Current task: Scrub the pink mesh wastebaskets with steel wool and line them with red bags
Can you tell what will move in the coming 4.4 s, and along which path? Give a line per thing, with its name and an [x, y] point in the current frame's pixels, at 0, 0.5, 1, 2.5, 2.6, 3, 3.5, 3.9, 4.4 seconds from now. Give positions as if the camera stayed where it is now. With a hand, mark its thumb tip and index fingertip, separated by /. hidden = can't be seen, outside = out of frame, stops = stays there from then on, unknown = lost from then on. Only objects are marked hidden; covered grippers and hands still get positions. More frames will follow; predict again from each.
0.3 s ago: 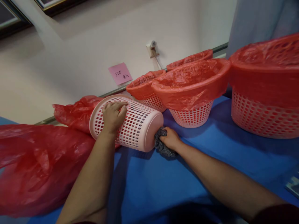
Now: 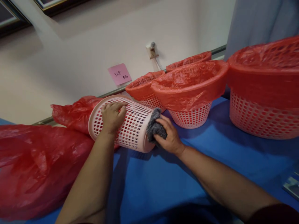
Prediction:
unlined pink mesh wastebasket: [127, 125] [127, 125] [128, 125] [122, 130] [121, 130] [104, 130] [130, 136] [137, 137] [139, 135]
gray steel wool scrubber: [156, 128] [162, 133] [156, 152] [170, 138] [170, 138] [169, 141] [173, 142] [167, 141] [157, 152]
left hand: [124, 107]/[129, 105] [123, 107]/[129, 105] [124, 107]/[129, 106] [99, 111]/[94, 116] unknown
right hand: [156, 134]/[155, 120] [161, 126]/[161, 120] [160, 155]/[154, 153] [166, 132]/[163, 130] [167, 133]/[164, 131] [165, 135]/[164, 133] [171, 136]/[173, 130] [168, 140]/[166, 130] [157, 161]/[154, 149]

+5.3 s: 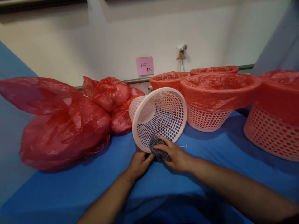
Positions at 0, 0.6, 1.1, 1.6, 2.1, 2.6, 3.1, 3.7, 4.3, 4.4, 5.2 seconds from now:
gray steel wool scrubber: [159, 148] [163, 142] [164, 140] [159, 145] [160, 146] [162, 141] [165, 137] [161, 144] [159, 143] [163, 139] [166, 137]
left hand: [155, 153]/[157, 154] [151, 150]/[153, 150] [151, 149]/[154, 149] [156, 153]/[158, 154] [156, 152]/[158, 152] [154, 150]/[155, 149] [154, 150]/[155, 149] [155, 151]/[157, 149] [154, 150]/[155, 148] [150, 148]/[151, 147] [151, 148]/[152, 147]
right hand: [165, 157]/[155, 146] [171, 148]/[161, 143] [169, 150]/[162, 139] [166, 160]/[156, 148] [166, 157]/[157, 147] [173, 150]/[161, 143] [176, 147]/[164, 141] [174, 152]/[160, 146] [173, 151]/[159, 146] [176, 145]/[163, 140] [175, 146]/[164, 139]

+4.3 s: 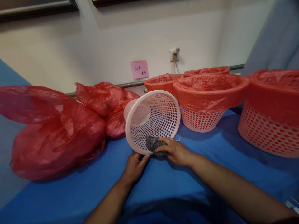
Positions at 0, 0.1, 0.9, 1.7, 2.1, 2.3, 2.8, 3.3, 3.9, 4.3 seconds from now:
gray steel wool scrubber: [156, 146] [159, 142] [162, 140] [171, 132] [156, 148] [176, 125] [175, 129] [175, 128] [176, 126] [165, 138]
left hand: [149, 154]/[151, 152] [145, 152]/[147, 151] [147, 152]/[148, 151] [144, 151]/[144, 152] [140, 150]/[142, 155] [138, 150]/[140, 155] [145, 151]/[146, 151] [140, 150]/[142, 155] [143, 151]/[143, 154] [145, 152]/[146, 154]
right hand: [170, 154]/[155, 150] [172, 148]/[160, 144] [171, 149]/[161, 142] [176, 140]/[167, 134] [168, 154]/[155, 149] [180, 135]/[173, 129] [178, 137]/[171, 132] [179, 137]/[171, 131] [180, 136]/[173, 130] [173, 145]/[163, 139]

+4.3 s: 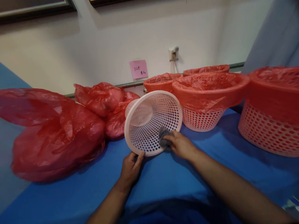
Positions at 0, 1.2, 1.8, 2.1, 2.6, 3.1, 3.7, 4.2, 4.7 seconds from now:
gray steel wool scrubber: [165, 138] [176, 127] [173, 131] [164, 141] [161, 145] [156, 152] [156, 150] [159, 146] [162, 142]
left hand: [144, 152]/[146, 155] [139, 152]/[142, 157] [143, 153]/[144, 157] [137, 152]/[137, 157] [148, 154]/[150, 155] stops
right hand: [172, 145]/[163, 139] [180, 137]/[172, 130] [179, 139]/[170, 133] [172, 148]/[161, 141] [171, 149]/[160, 143] [165, 158]/[153, 152] [168, 155]/[155, 149] [169, 154]/[156, 148] [172, 149]/[160, 143]

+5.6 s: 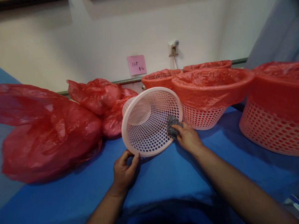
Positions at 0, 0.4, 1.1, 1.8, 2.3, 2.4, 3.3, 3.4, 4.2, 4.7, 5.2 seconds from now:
gray steel wool scrubber: [173, 126] [157, 148] [166, 136] [176, 125] [175, 127] [172, 130] [155, 150] [162, 141] [173, 128] [174, 128] [162, 142]
left hand: [139, 154]/[139, 157] [148, 156]/[150, 154] [144, 155]/[145, 154] [140, 154]/[140, 157] [140, 154]/[139, 157] [140, 154]/[140, 157] [148, 156]/[150, 155] [144, 154]/[146, 156] [138, 152]/[137, 156] [137, 153]/[136, 156] [142, 154]/[143, 154]
right hand: [177, 137]/[169, 128] [167, 154]/[154, 147] [173, 144]/[163, 136] [181, 136]/[173, 128] [179, 137]/[170, 130] [179, 138]/[170, 131] [165, 156]/[153, 149] [171, 148]/[160, 140] [177, 138]/[170, 129] [178, 137]/[170, 129] [170, 147]/[160, 140]

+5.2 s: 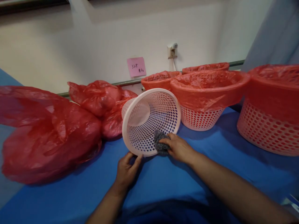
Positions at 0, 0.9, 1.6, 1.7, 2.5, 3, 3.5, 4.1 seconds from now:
gray steel wool scrubber: [161, 142] [163, 138] [158, 146] [159, 146] [172, 128] [166, 135] [152, 153] [151, 155]
left hand: [142, 155]/[143, 155] [142, 155]/[143, 155] [146, 155]/[148, 156] [144, 155]/[146, 156] [134, 154]/[134, 158] [135, 153]/[136, 156] [147, 156]/[150, 157] [137, 153]/[140, 159]
right hand: [170, 148]/[160, 141] [172, 145]/[162, 139] [168, 152]/[156, 146] [168, 152]/[157, 145] [177, 137]/[169, 131] [172, 141]/[163, 136] [157, 161]/[148, 149] [157, 160]/[148, 150]

